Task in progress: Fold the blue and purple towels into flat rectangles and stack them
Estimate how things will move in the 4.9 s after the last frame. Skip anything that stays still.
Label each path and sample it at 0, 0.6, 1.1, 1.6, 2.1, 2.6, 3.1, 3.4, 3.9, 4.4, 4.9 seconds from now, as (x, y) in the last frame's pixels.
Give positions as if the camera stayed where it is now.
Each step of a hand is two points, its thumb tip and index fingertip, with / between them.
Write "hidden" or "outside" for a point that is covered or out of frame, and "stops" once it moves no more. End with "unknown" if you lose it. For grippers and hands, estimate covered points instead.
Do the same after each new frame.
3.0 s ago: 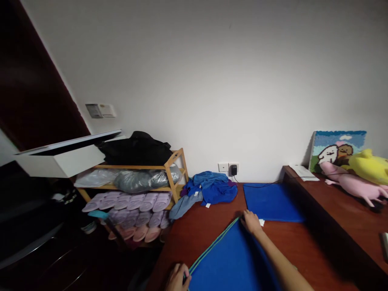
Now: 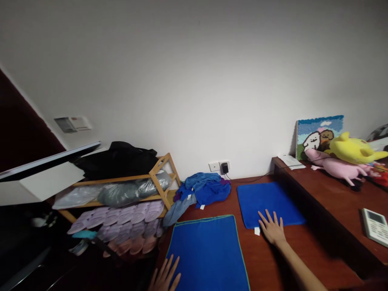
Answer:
blue towel with green trim: (207, 254) (207, 254) (207, 254) (206, 252) (206, 262) outside outside (280, 263) (273, 211) (280, 242) (282, 241)
folded blue towel with white tag: (269, 205) (286, 259) (303, 283) (303, 283) (303, 283) (303, 283) (303, 283) (303, 283) (303, 283) hidden hidden
left hand: (177, 277)/(178, 258) outside outside outside outside outside outside (221, 222)/(221, 221) (239, 246)/(241, 240) outside/(256, 290) (214, 268)/(217, 260)
right hand: (260, 222)/(259, 212) outside/(260, 271) outside outside (262, 289)/(250, 276) outside outside (353, 212)/(340, 208) (349, 232)/(337, 224) (352, 284)/(343, 278) (275, 250)/(274, 234)

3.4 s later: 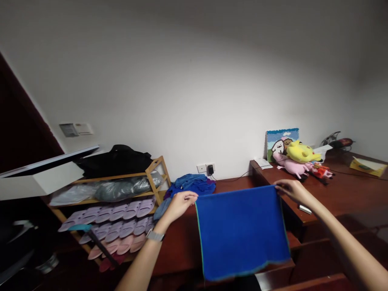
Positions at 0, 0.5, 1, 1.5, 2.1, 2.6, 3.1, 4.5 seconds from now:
blue towel with green trim: (242, 231) (244, 199) (250, 225) (251, 225) (246, 205) (241, 191) stops
royal blue towel with white tag: (202, 188) (202, 188) (202, 188) (202, 188) (202, 188) (202, 188) (202, 188) (198, 222)
left hand: (198, 196)/(199, 197) (212, 219)/(216, 217) (219, 256)/(226, 256) (195, 245)/(198, 241) (176, 244)/(176, 233) unknown
right hand: (275, 185)/(273, 186) (284, 205)/(281, 202) (293, 246)/(289, 244) (243, 229)/(245, 218) (234, 206)/(236, 199) (233, 192)/(234, 187) (237, 199)/(238, 193) (204, 215)/(205, 217)

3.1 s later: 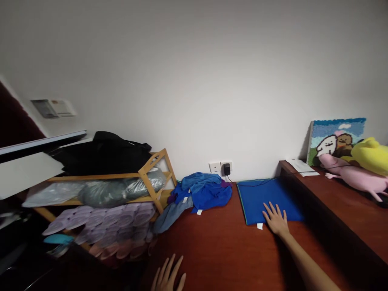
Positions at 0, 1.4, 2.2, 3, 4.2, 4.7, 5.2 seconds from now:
royal blue towel with white tag: (212, 196) (212, 261) outside hidden hidden outside outside
left hand: (180, 276)/(181, 257) (181, 279)/(181, 260) outside unknown
right hand: (264, 213)/(264, 203) (226, 253)/(225, 248) outside outside unknown

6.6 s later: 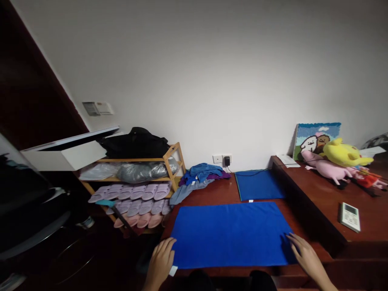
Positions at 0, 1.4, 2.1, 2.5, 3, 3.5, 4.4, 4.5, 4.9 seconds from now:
left hand: (170, 249)/(177, 240) (194, 213)/(193, 204) stops
right hand: (289, 244)/(285, 236) (262, 210)/(262, 205) (251, 211)/(253, 203) (268, 210)/(270, 202) (260, 207)/(263, 201) (240, 213)/(241, 204) (249, 207)/(250, 200) (235, 209)/(235, 201) (242, 212)/(243, 204)

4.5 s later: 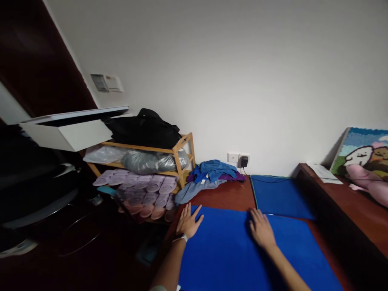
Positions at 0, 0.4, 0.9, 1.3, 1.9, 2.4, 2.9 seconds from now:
royal blue towel with white tag: (247, 251) (249, 251) (248, 250) (253, 253) (252, 252) (249, 251) (255, 253)
right hand: (252, 221)/(251, 211) (260, 228)/(261, 216) unknown

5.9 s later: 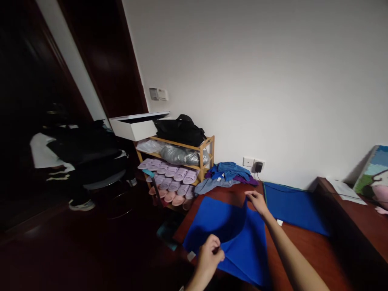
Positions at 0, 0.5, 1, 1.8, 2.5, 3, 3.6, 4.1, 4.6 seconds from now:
royal blue towel with white tag: (229, 238) (215, 235) (214, 233) (245, 243) (266, 264) outside (249, 243) (239, 239) (241, 240)
left hand: (222, 252)/(220, 249) (182, 245)/(184, 248) (183, 242)/(182, 247) (203, 220)/(204, 217) (217, 220)/(224, 225) outside (215, 249)/(218, 244) (203, 251)/(207, 252) (202, 250)/(205, 251)
right hand: (247, 194)/(244, 194) (205, 199)/(203, 198) unknown

